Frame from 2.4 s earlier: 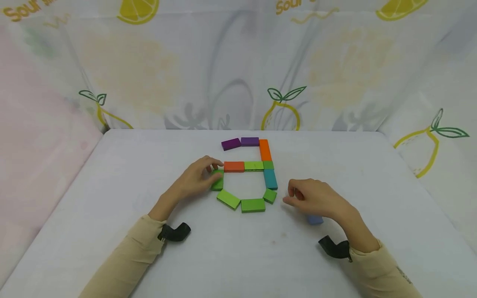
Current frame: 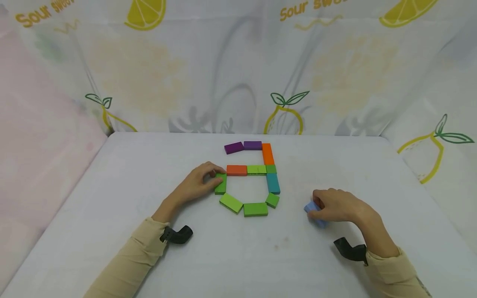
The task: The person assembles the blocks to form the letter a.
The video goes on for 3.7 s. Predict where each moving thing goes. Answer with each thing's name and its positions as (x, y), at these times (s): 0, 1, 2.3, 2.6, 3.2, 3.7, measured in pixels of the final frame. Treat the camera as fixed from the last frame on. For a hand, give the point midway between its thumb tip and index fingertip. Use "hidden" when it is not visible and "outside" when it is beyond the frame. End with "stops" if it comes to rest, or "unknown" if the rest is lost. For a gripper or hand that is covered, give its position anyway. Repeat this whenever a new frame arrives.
light blue rectangular block: (315, 213) (305, 199) (295, 201) (292, 203) (286, 205) (285, 207)
right hand: (311, 213) (305, 202) (292, 203) (290, 205) (285, 208) (283, 210)

